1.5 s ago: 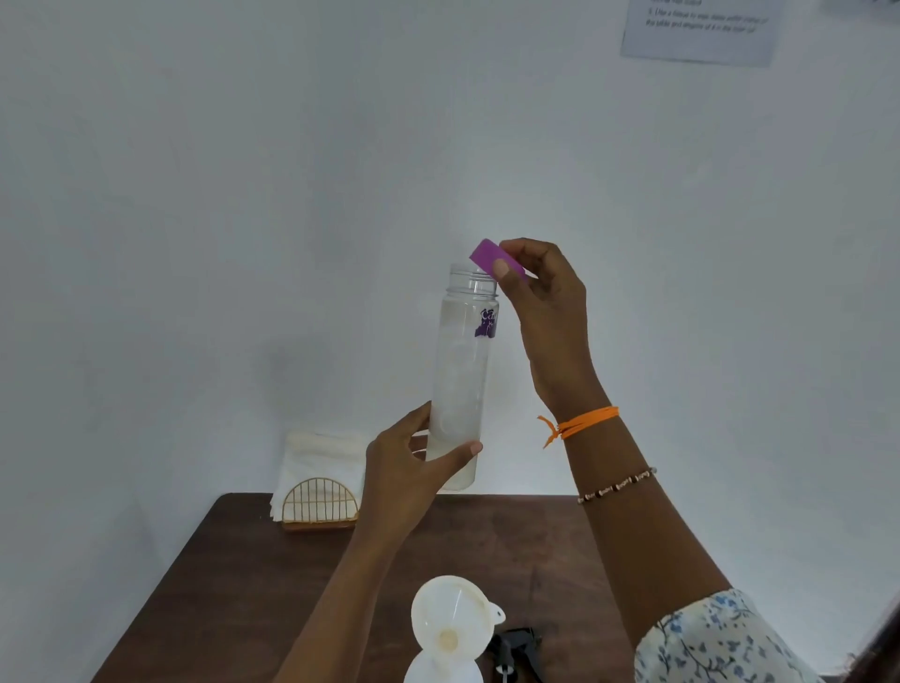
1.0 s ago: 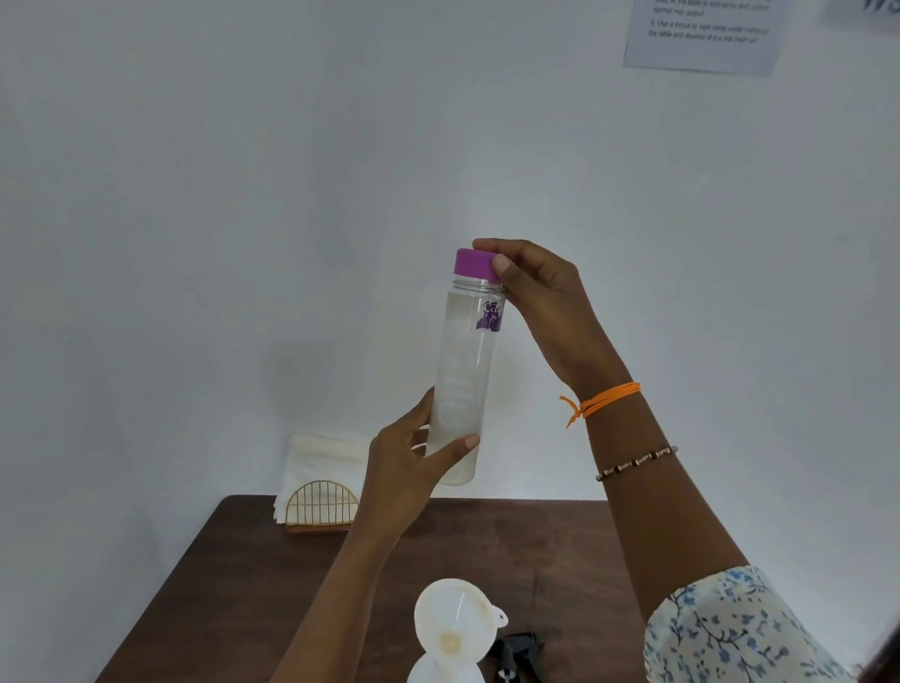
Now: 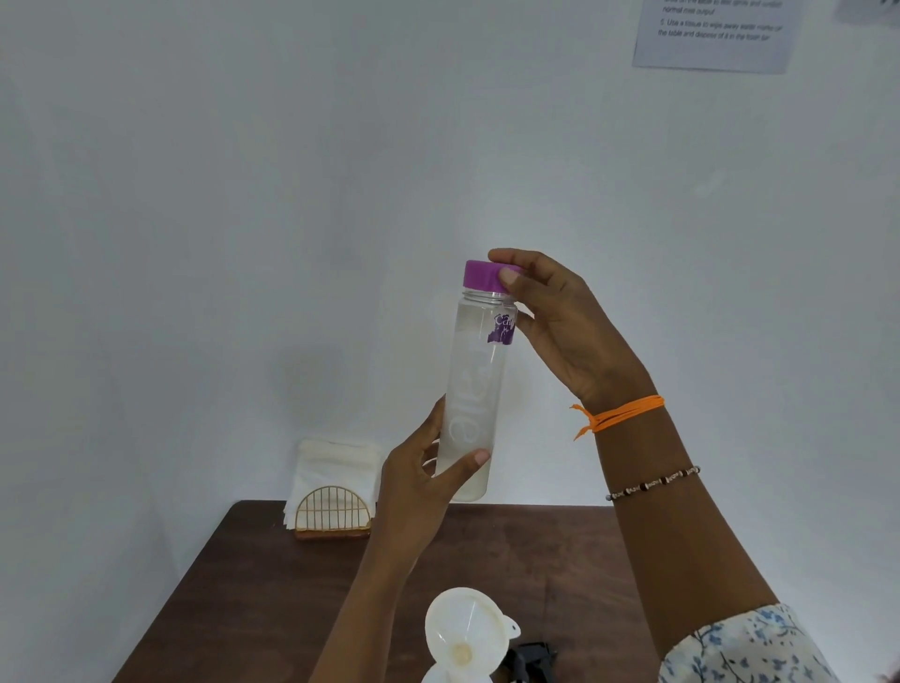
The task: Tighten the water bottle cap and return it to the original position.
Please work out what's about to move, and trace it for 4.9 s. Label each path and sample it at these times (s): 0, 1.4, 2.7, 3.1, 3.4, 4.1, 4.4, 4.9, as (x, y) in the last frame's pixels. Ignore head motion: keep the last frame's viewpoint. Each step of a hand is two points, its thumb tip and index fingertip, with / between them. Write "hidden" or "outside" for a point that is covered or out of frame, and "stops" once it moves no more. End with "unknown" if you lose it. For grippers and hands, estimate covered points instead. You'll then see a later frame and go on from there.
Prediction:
clear water bottle: (475, 394) (472, 388) (474, 390) (476, 387) (479, 385) (480, 387) (487, 396) (493, 391)
purple bottle cap: (491, 277) (485, 275) (483, 277) (486, 274) (497, 273) (500, 271) (504, 280) (511, 281)
left hand: (489, 444)/(453, 391) (484, 440)/(451, 390) (487, 439)/(456, 386) (487, 437)/(454, 383) (488, 435)/(454, 381) (488, 442)/(469, 386) (494, 451)/(482, 401) (509, 439)/(474, 391)
right hand: (501, 277)/(490, 258) (489, 277)/(494, 250) (499, 278)/(494, 252) (511, 272)/(498, 254) (498, 272)/(509, 246) (499, 264)/(488, 243) (495, 274)/(484, 259) (501, 267)/(497, 262)

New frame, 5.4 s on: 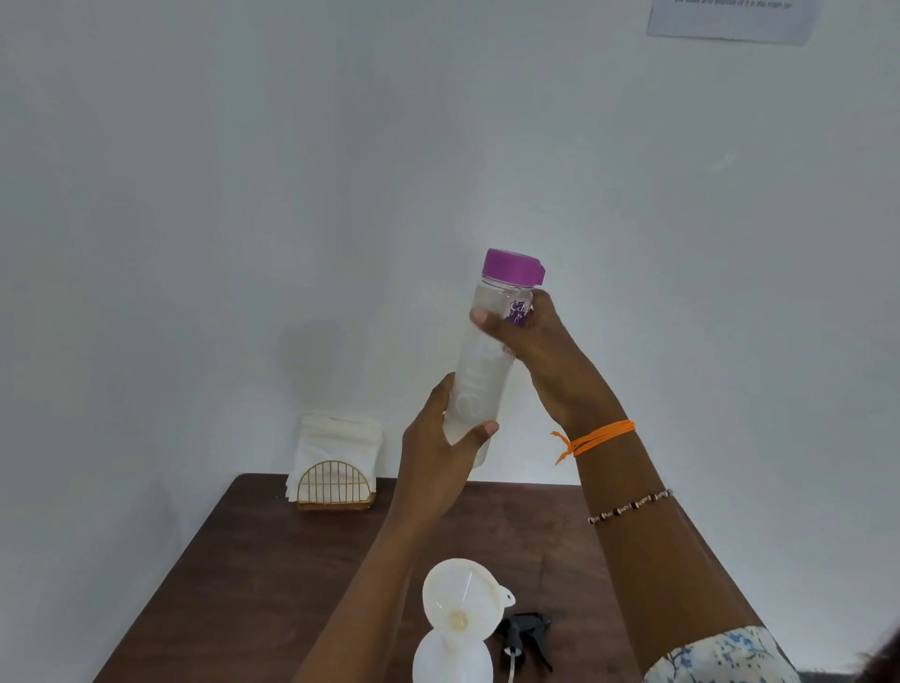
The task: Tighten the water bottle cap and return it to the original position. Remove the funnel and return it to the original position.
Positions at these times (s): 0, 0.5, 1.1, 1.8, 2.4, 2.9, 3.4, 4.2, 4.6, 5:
clear water bottle: (484, 370) (449, 438) (425, 457) (414, 467) stops
purple bottle cap: (512, 268) (471, 359) (426, 411) (416, 421) stops
white plastic funnel: (463, 600) (463, 600) (463, 600) (463, 600) (463, 600) (463, 600) (467, 601) (501, 592) (508, 591) (500, 592)
white spray bottle: (451, 660) (451, 660) (451, 660) (451, 660) (451, 660) (450, 679) outside (460, 679) stops
left hand: (497, 412)/(461, 366) (460, 479)/(439, 443) (404, 504)/(386, 481) (400, 492)/(392, 480) (408, 507)/(408, 492) (430, 622)/(449, 583) (465, 639)/(462, 609) stops
right hand: (476, 306)/(496, 283) (430, 413)/(446, 401) (408, 458)/(426, 437) (396, 466)/(415, 448) (434, 487)/(441, 478) (500, 534)/(483, 536) (485, 600)/(486, 591) (521, 607)/(512, 598) (525, 603)/(514, 592) (518, 605)/(507, 598)

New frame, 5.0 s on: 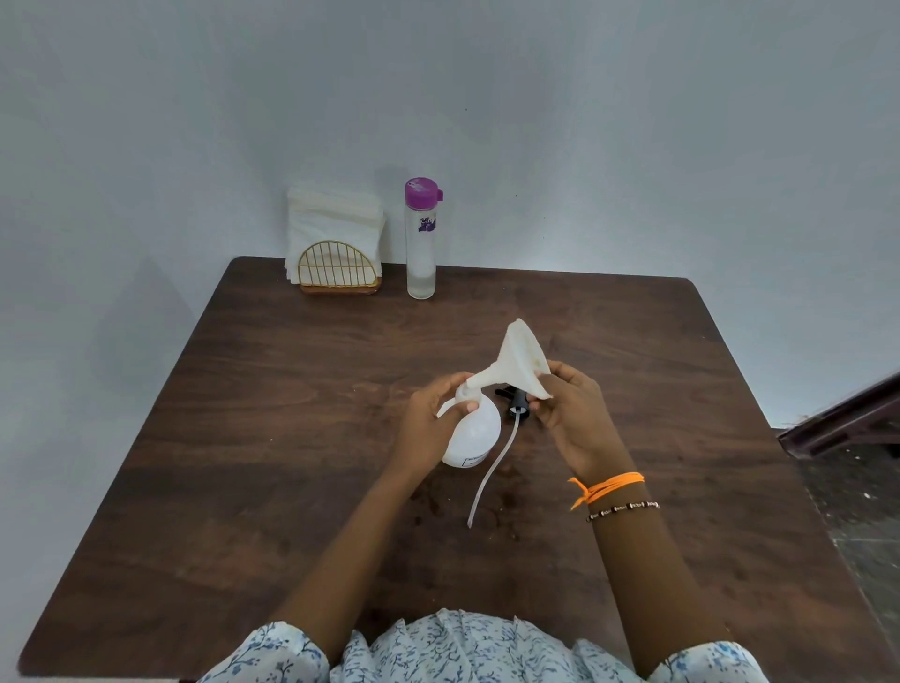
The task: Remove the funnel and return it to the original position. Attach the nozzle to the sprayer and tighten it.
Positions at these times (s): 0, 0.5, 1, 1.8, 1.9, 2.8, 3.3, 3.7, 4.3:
white plastic funnel: (516, 362) (520, 328) (493, 289) stops
black spray nozzle with tube: (516, 401) (516, 401) (516, 401) (516, 401) (516, 401) (520, 396) (525, 367) (545, 292) (546, 223)
left hand: (474, 400)/(477, 375) (466, 357)/(473, 344) (461, 312)/(462, 301) (461, 311)/(464, 302) (459, 314)/(464, 304) (449, 409)/(479, 383) (486, 401)/(485, 383) stops
right hand: (532, 374)/(522, 368) (533, 339)/(527, 327) (516, 291)/(513, 281) (503, 290)/(516, 275) (507, 295)/(520, 280) (500, 400)/(531, 393) (513, 376)/(536, 384) (525, 314)/(554, 318) (521, 267)/(553, 258)

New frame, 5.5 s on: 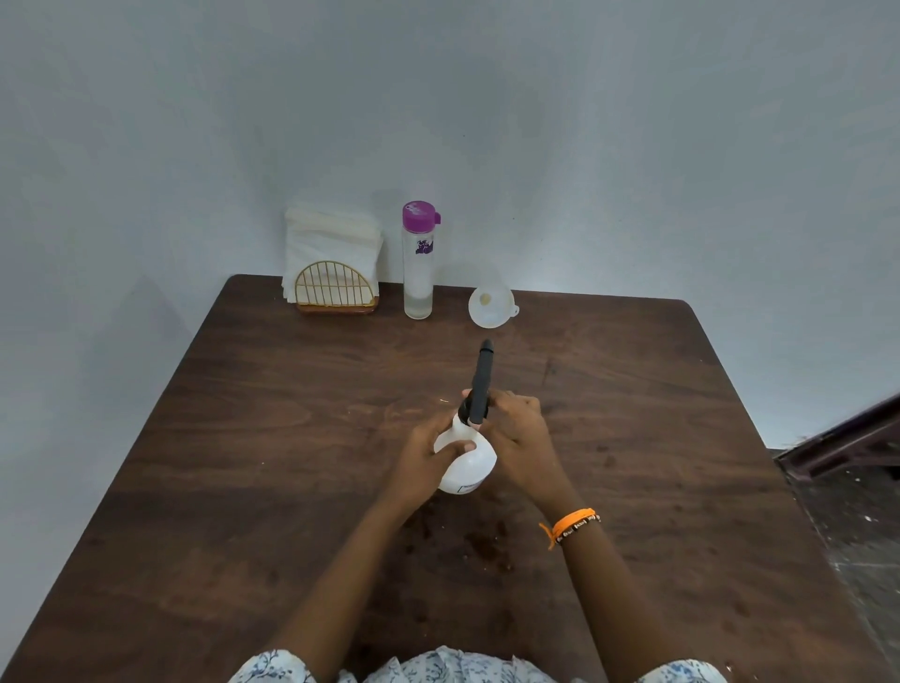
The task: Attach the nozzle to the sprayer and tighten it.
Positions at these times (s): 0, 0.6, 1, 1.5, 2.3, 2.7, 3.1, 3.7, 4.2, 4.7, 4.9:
left hand: (477, 438)/(479, 418) (470, 440)/(475, 417) (473, 446)/(481, 423) (463, 443)/(475, 416) (469, 445)/(477, 417) (462, 445)/(474, 413) (463, 443)/(473, 413) (472, 442)/(474, 424) (466, 443)/(468, 423) (463, 441)/(467, 415) (457, 439)/(462, 416)
right hand: (475, 412)/(460, 403) (481, 419)/(462, 401) (467, 427)/(462, 408) (450, 434)/(469, 411) (455, 432)/(468, 413) (459, 426)/(455, 406) (454, 425)/(474, 411) (472, 420)/(467, 408) (468, 425)/(452, 401) (456, 425)/(467, 400) (441, 423)/(471, 412)

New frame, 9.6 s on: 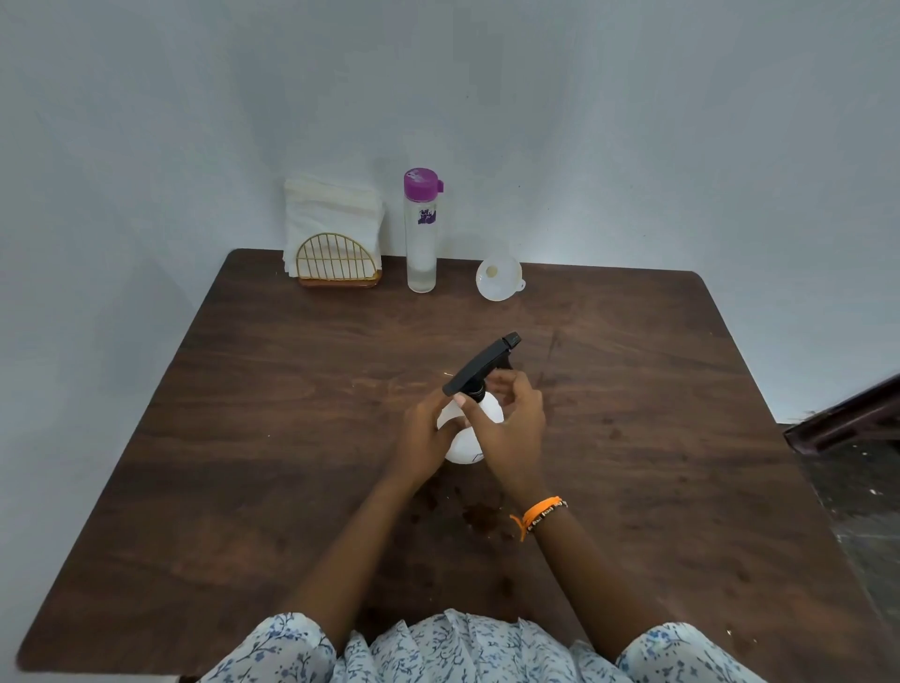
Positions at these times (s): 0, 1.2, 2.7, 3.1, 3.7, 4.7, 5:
black spray nozzle with tube: (480, 368) (482, 372) (483, 377) (485, 379) (484, 370) (460, 348) (373, 373)
white spray bottle: (467, 438) (474, 441) (468, 442) (463, 436) (460, 425) (457, 441) (421, 471)
left hand: (464, 412)/(466, 387) (474, 428)/(467, 400) (477, 432)/(482, 399) (474, 425)/(474, 391) (478, 415)/(470, 388) (404, 432)/(409, 414) (350, 435)/(355, 423)
right hand: (458, 395)/(481, 381) (469, 400)/(461, 376) (477, 403)/(469, 393) (475, 405)/(475, 392) (462, 389)/(472, 388) (428, 364)/(436, 358) (349, 398)/(352, 398)

